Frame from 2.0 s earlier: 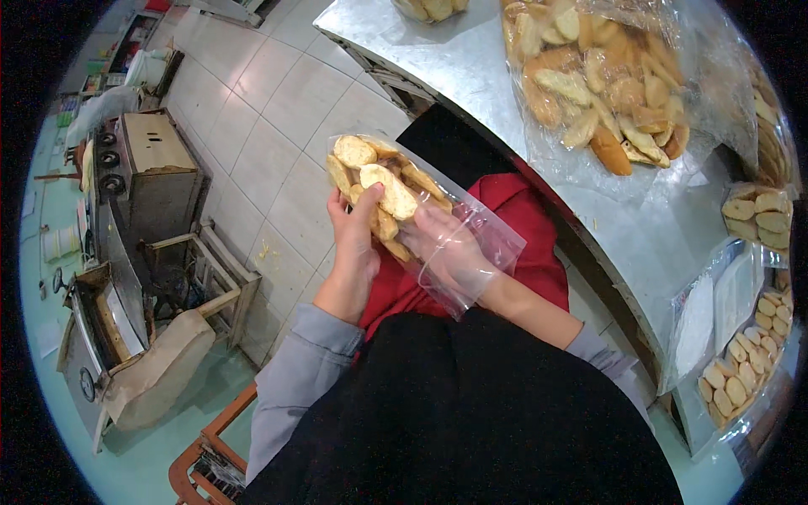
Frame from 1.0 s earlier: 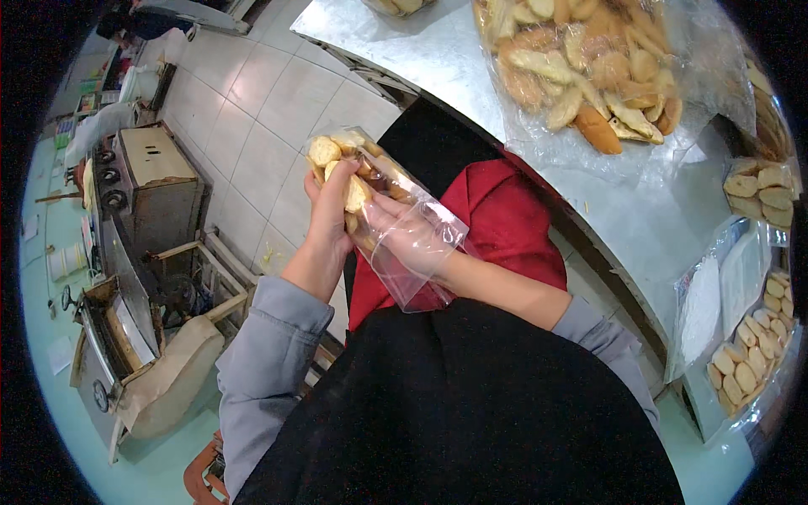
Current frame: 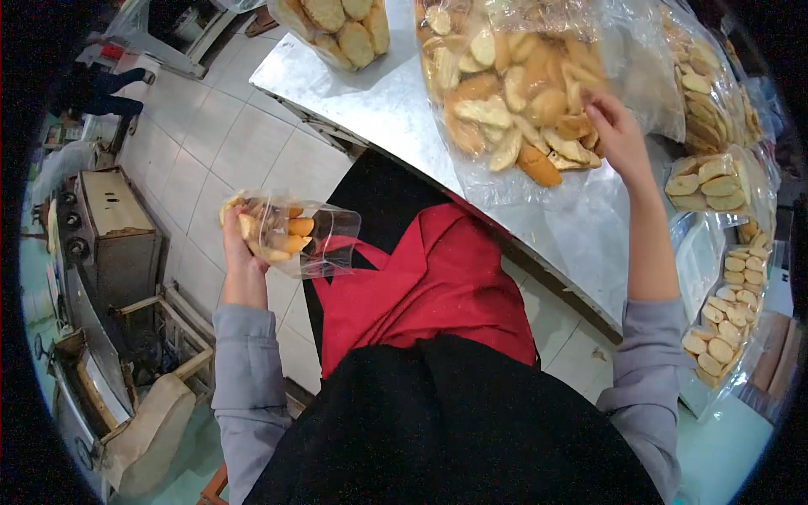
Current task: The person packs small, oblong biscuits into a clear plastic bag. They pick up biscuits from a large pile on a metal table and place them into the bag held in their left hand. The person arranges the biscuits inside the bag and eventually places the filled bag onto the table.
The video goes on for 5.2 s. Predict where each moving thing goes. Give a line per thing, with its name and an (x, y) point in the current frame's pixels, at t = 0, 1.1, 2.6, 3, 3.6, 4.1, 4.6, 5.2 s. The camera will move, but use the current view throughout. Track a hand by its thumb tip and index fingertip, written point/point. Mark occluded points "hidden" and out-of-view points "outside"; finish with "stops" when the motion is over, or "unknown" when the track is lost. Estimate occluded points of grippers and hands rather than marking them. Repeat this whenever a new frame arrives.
small clear plastic bag of biscuits: (288, 235) (286, 242) (309, 236) (331, 237) (352, 245) (360, 257) (361, 266) (367, 272)
oblong toasted biscuit: hidden hidden (348, 245) (317, 227) (319, 249) (339, 255) (340, 269) (361, 286)
left hand: (239, 204)/(253, 196) (234, 220)/(247, 206) (264, 210)/(246, 221) (281, 222)/(265, 215) (297, 250)/(287, 221) (319, 265)/(278, 232) (342, 265)/(305, 223) (347, 279)/(315, 226)
right hand: (587, 106)/(583, 91) (582, 63)/(578, 45) (357, 261)/(354, 231) (336, 217)/(317, 215) (331, 239)/(315, 229) (349, 257)/(334, 243) (354, 284)/(342, 270) (371, 304)/(357, 269)

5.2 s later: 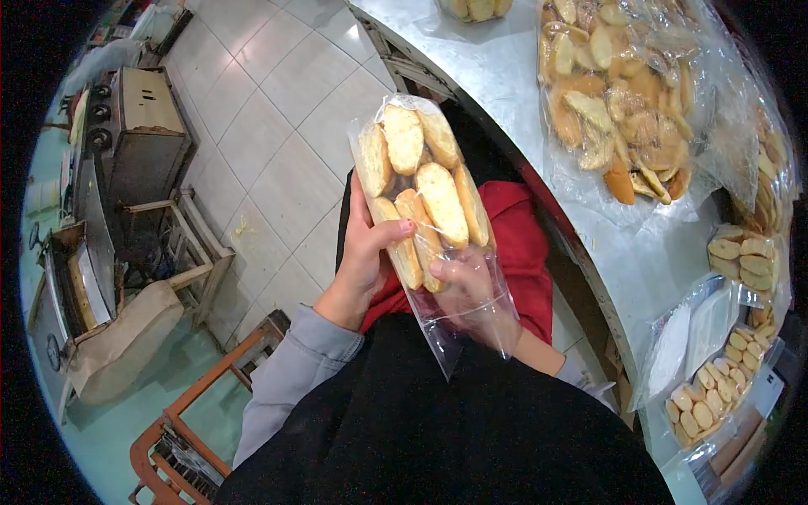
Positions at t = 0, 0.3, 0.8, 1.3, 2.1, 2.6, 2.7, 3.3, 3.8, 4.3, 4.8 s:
small clear plastic bag of biscuits: (432, 225) (437, 229) (436, 228) (439, 222) (440, 218) (438, 218) (437, 216) (446, 213) (451, 212) (479, 230) (460, 272)
oblong toasted biscuit: (422, 237) (429, 245) (426, 244) (433, 248) (440, 255) (437, 244) (436, 243) (434, 232) (429, 204) (467, 250) (462, 290)
left hand: (412, 226)/(384, 160) (416, 229)/(391, 164) (412, 229)/(395, 164) (411, 237)/(393, 159) (412, 240)/(390, 157) (407, 231)/(391, 158) (405, 232)/(392, 159) (411, 229)/(402, 162) (412, 218)/(402, 145) (340, 178)/(318, 149) (469, 303)/(469, 242)
right hand: (431, 260)/(419, 219) (442, 267)/(427, 236) (443, 265)/(425, 240) (450, 273)/(433, 246) (453, 295)/(441, 246) (460, 303)/(435, 244) (461, 301)/(434, 242) (444, 294)/(442, 218) (440, 269)/(441, 200) (551, 262)/(499, 206) (482, 308)/(469, 290)

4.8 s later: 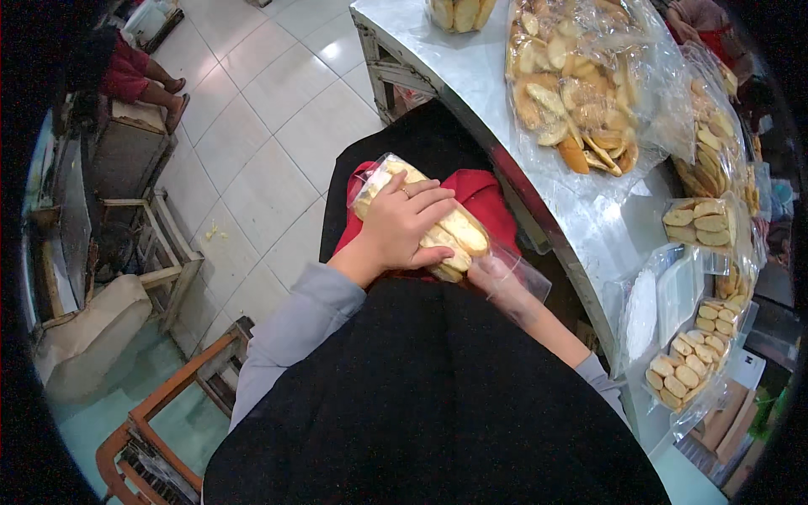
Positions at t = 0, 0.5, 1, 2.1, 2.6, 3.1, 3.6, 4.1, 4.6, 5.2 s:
small clear plastic bag of biscuits: (442, 232) (439, 233) (440, 241) (485, 239) (496, 191) (487, 178) (480, 186) stops
oblong toasted biscuit: (444, 249) (437, 245) (408, 250) (468, 251) (497, 221) (496, 191) (479, 209) (481, 219) (487, 221) (488, 241)
left hand: (454, 253)/(451, 201) (443, 234)/(436, 187) (380, 188)/(381, 162) (437, 179)/(430, 170) (390, 148)/(401, 132) (458, 177)/(438, 132) (450, 191)/(427, 143) (438, 186)/(457, 163) (444, 186)/(459, 160) (439, 193)/(444, 159)
right hand: (463, 268)/(448, 257) (459, 257)/(443, 240) (451, 270)/(436, 253) (497, 280)/(483, 231) (563, 230)/(522, 180) (522, 250)/(501, 190) (502, 260)/(483, 192) (524, 219)/(485, 183) (522, 214)/(483, 190) (512, 214)/(479, 192)

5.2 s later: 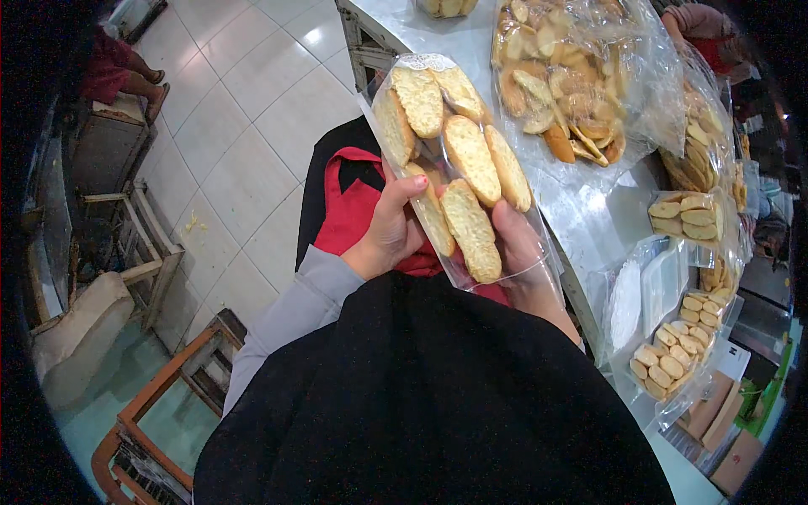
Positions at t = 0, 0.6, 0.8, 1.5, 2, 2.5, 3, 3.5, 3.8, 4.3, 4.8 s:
small clear plastic bag of biscuits: (460, 174) (460, 170) (459, 170) (460, 172) (459, 174) (458, 176) (448, 194) (440, 198) stops
oblong toasted biscuit: (471, 230) (472, 234) (471, 237) (471, 239) (464, 241) (469, 249) (452, 255) (450, 260) (448, 257) (446, 251) (444, 244)
left hand: (420, 180)/(425, 145) (413, 174)/(438, 158) (413, 171)/(437, 154) (418, 177)/(430, 152) (416, 174)/(433, 150) (422, 173)/(415, 138) (424, 170)/(394, 150) (419, 182)/(384, 164) (413, 180)/(383, 165) (414, 188)/(380, 174) (418, 192)/(382, 172)
right hand: (496, 202)/(461, 179) (484, 211)/(458, 168) (480, 210)/(453, 169) (478, 203)/(461, 171) (479, 211)/(457, 170) (485, 213)/(455, 167) (440, 220)/(426, 187) (440, 240)/(423, 194) (442, 231)/(430, 190) (441, 221)/(433, 198) (443, 215)/(426, 208)

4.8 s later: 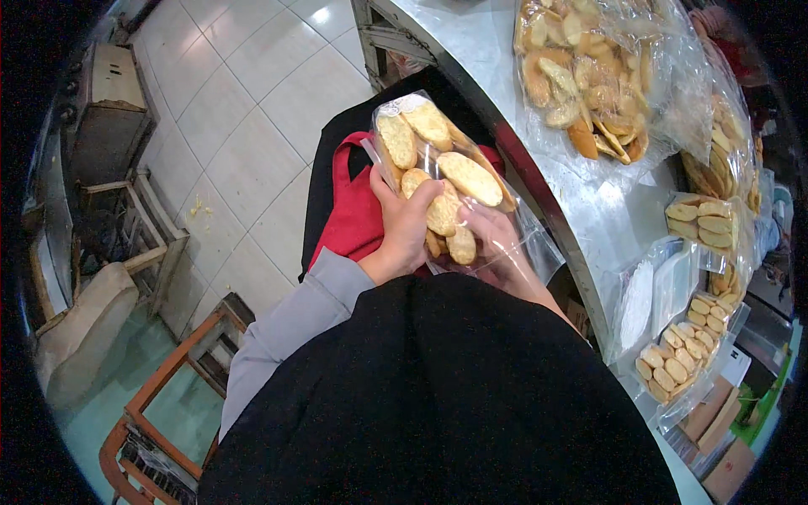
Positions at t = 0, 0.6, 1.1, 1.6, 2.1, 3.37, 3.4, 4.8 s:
small clear plastic bag of biscuits: (457, 192) (471, 187) (477, 185) (479, 187) (474, 187) (484, 183) (483, 183) (483, 192)
oblong toasted biscuit: (460, 240) (472, 226) (480, 234) (483, 236) (472, 226) (471, 195) (468, 197) (489, 217)
left hand: (433, 184)/(394, 159) (448, 192)/(401, 148) (453, 202)/(410, 142) (454, 202)/(413, 141) (446, 185)/(413, 140) (467, 189)/(407, 138) (470, 189)/(406, 137) (472, 207)/(408, 130)
right hand: (460, 210)/(441, 200) (487, 216)/(464, 201) (500, 247)/(478, 206) (506, 253)/(480, 202) (495, 282)/(472, 196) (501, 214)/(491, 177) (501, 216)/(492, 178) (510, 239)/(493, 209)

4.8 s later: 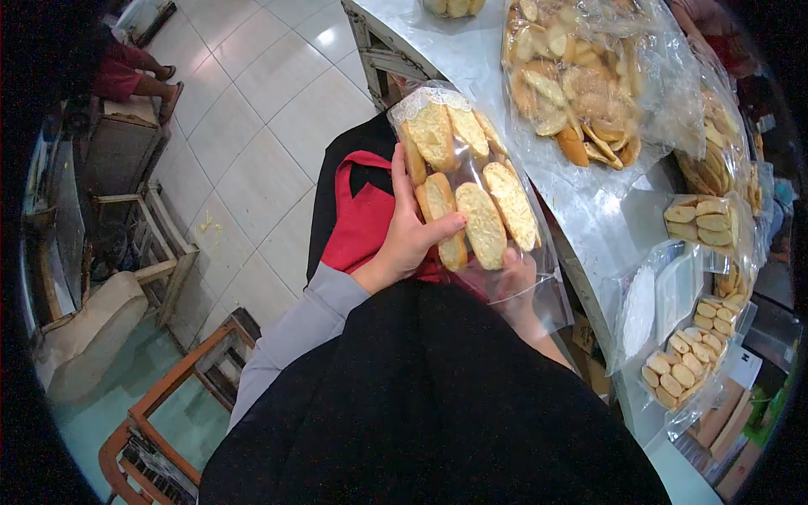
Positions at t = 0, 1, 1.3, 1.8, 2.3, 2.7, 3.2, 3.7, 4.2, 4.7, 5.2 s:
small clear plastic bag of biscuits: (475, 202) (467, 249) (469, 248) (464, 243) (472, 236) (479, 235) (488, 243) (480, 208) (472, 235) (470, 166) (445, 158)
oblong toasted biscuit: (481, 226) (451, 263) (443, 260) (444, 261) (451, 247) (463, 240) (476, 255) (480, 239) (466, 258) (464, 177) (416, 170)
left hand: (463, 216)/(403, 146) (398, 178)/(413, 166) (399, 180)/(413, 167) (390, 201)/(408, 148) (402, 175)/(410, 147) (410, 183)/(417, 143) (419, 176)/(428, 162) (414, 143)/(415, 126) (396, 176)/(411, 161) (396, 121)/(364, 115) (374, 114)/(387, 106)
right hand: (502, 246)/(488, 220) (490, 299)/(458, 236) (478, 295)/(462, 239) (502, 268)/(465, 248) (516, 257)/(488, 235) (514, 250)/(483, 232) (531, 270)/(500, 238) (509, 276)/(481, 211) (502, 290)/(468, 231) (490, 219)/(469, 156) (449, 214)/(437, 164)

